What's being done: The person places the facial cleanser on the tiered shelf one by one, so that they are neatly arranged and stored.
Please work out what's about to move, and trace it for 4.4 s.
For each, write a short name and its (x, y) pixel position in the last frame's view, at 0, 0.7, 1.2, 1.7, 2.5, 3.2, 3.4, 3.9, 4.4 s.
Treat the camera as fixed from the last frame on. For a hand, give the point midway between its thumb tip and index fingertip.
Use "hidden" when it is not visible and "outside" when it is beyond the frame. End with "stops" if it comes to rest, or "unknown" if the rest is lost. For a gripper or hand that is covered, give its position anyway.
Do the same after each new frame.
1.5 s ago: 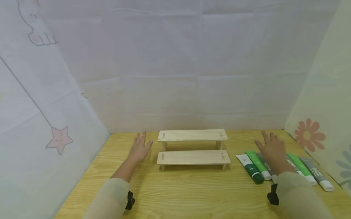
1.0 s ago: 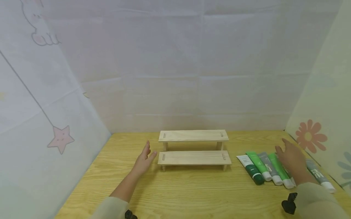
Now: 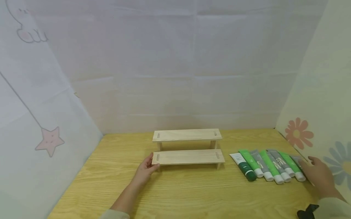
gray cleanser tube with white cap: (299, 162) (302, 166) (302, 163) (298, 150) (272, 133) (242, 122) (236, 120) (218, 118) hidden
right hand: (301, 158) (304, 171) (305, 169) (300, 152) (267, 134) (239, 122) (233, 120) (216, 118) unknown

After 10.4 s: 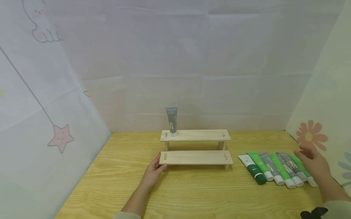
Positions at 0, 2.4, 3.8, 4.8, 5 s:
bright green cleanser tube: (300, 166) hidden (280, 136) (245, 123) (238, 122)

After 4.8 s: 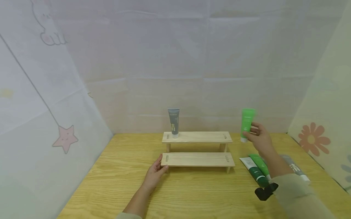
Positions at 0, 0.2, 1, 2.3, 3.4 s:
bright green cleanser tube: (247, 125) (239, 123) (217, 122) (195, 123) (190, 122)
right hand: (242, 127) (236, 125) (214, 124) (191, 124) (187, 124)

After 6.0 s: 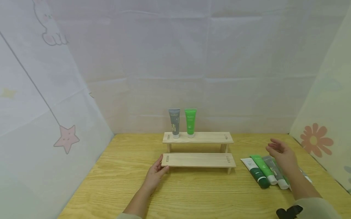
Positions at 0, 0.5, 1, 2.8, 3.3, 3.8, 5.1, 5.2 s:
gray cleanser tube with white cap: (307, 178) (307, 178) (307, 178) hidden hidden (300, 165) (286, 140) (282, 140)
right hand: (262, 143) (280, 150) (292, 153) unknown

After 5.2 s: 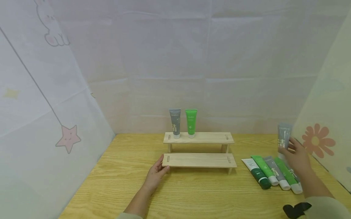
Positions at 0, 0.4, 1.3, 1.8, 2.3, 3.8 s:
gray cleanser tube with white cap: (283, 140) (270, 135) (246, 125) (233, 125) (220, 124) (206, 123)
right hand: (278, 141) (266, 137) (241, 128) (228, 126) (216, 126) (202, 125)

